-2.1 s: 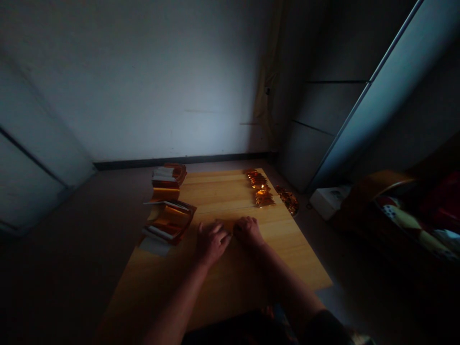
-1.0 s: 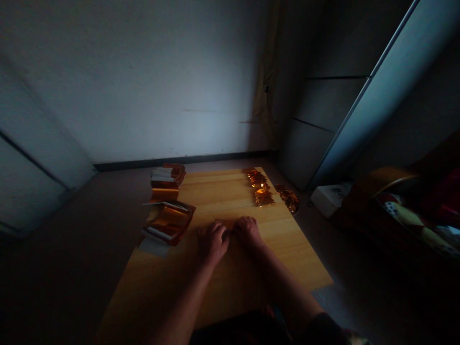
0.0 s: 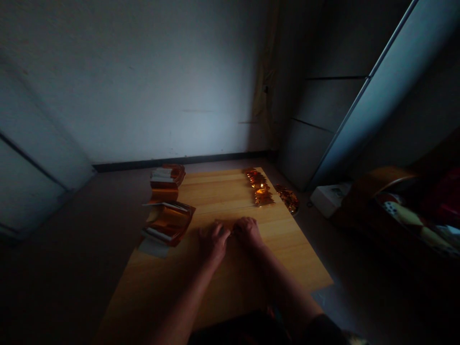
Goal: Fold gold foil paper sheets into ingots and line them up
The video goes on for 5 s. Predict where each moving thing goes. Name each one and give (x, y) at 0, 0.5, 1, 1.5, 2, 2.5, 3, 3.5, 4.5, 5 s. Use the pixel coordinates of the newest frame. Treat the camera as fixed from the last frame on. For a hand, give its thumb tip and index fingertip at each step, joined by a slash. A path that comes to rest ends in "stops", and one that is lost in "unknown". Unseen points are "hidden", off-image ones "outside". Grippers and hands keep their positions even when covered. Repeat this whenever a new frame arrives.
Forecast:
left hand: (221, 238)/(230, 233) (223, 236)/(229, 233) (223, 237)/(230, 235) (222, 239)/(229, 237) (222, 230)/(225, 231) (219, 231)/(225, 233) (218, 242)/(226, 237) (221, 239)/(224, 236) (213, 245)/(221, 240) (215, 245)/(222, 240)
right hand: (236, 228)/(235, 229) (232, 232)/(234, 229) (233, 231)/(235, 229) (238, 228)/(234, 228) (234, 233)/(232, 234) (231, 237)/(230, 236) (230, 238)/(229, 239) (235, 233)/(229, 226) (226, 231)/(229, 231) (226, 228)/(225, 225)

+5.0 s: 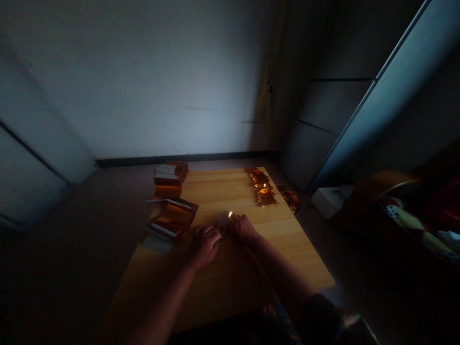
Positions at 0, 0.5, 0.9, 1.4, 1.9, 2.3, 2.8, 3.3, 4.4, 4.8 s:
left hand: (216, 243)/(224, 239) (216, 244)/(227, 236) (217, 244)/(226, 239) (217, 244)/(226, 238) (223, 236)/(224, 238) (218, 225)/(220, 228) (221, 234)/(222, 234) (221, 233)/(222, 234) (219, 234)/(225, 233) (217, 238)/(226, 234)
right hand: (227, 226)/(227, 224) (226, 227)/(227, 223) (228, 226)/(228, 224) (229, 230)/(230, 228) (233, 225)/(229, 224) (228, 238)/(228, 239) (232, 232)/(233, 235) (233, 232)/(233, 234) (235, 227)/(234, 228) (235, 225)/(233, 224)

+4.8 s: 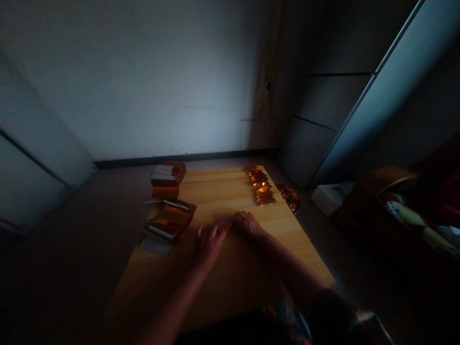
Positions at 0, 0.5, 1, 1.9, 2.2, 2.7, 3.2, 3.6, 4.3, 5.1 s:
left hand: (216, 238)/(225, 234) (217, 238)/(224, 236) (217, 238)/(226, 233) (219, 239)/(230, 227) (220, 238)/(229, 227) (219, 232)/(221, 232) (217, 228)/(223, 218) (217, 228)/(223, 222) (220, 231)/(223, 218) (220, 231)/(223, 220)
right hand: (234, 224)/(232, 223) (232, 223)/(233, 223) (229, 223)/(233, 219) (234, 220)/(232, 219) (231, 223)/(232, 218) (231, 232)/(229, 230) (230, 238)/(227, 234) (228, 234)/(226, 234) (227, 232)/(222, 231) (225, 226)/(226, 224)

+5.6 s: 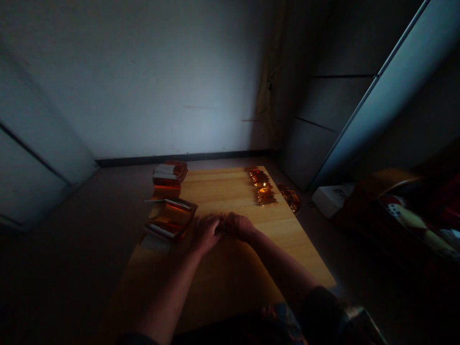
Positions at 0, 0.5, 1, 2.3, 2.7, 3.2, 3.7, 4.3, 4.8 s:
right hand: (225, 225)/(226, 223) (233, 226)/(232, 225) (233, 225)/(231, 226) (229, 231)/(231, 232) (229, 228)/(229, 229) stops

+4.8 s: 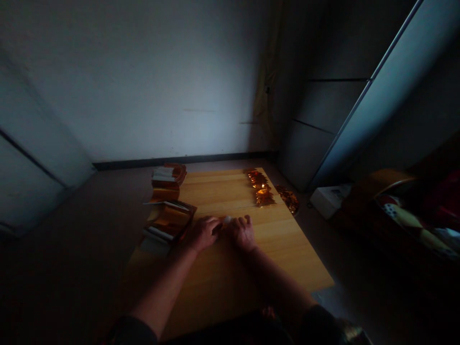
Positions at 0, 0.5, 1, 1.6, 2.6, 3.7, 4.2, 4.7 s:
left hand: (219, 230)/(224, 224) (221, 230)/(224, 224) (216, 229)/(224, 226) (214, 228)/(220, 227) (218, 221)/(222, 218) (218, 223)/(224, 221) (216, 224)/(222, 222) (212, 224)/(218, 223)
right hand: (227, 227)/(228, 228) (227, 227)/(227, 228) (227, 228)/(228, 228) (233, 227)/(231, 228) (236, 223)/(233, 223) (239, 221)/(238, 221) (230, 219)/(228, 220) (223, 220)/(229, 217)

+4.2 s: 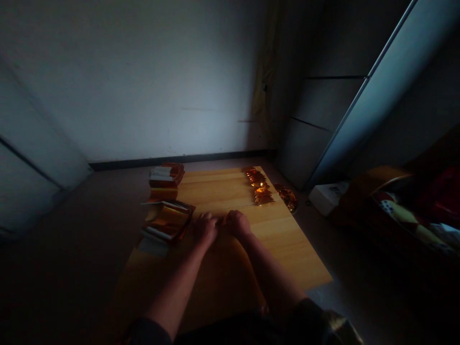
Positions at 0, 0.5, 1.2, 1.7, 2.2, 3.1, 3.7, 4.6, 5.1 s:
left hand: (215, 223)/(221, 221) (211, 222)/(218, 221) (216, 222)/(221, 221) (213, 223)/(218, 221) (212, 222)/(212, 220) (213, 224)/(221, 220) (215, 223)/(222, 219) (218, 224)/(228, 221) (216, 224)/(229, 219)
right hand: (229, 218)/(228, 219) (223, 219)/(228, 216) (235, 224)/(234, 219) (228, 216)/(224, 213) (218, 223)/(222, 216) (226, 216)/(227, 213) (234, 217)/(233, 215) (234, 221)/(233, 224) (237, 228)/(235, 227)

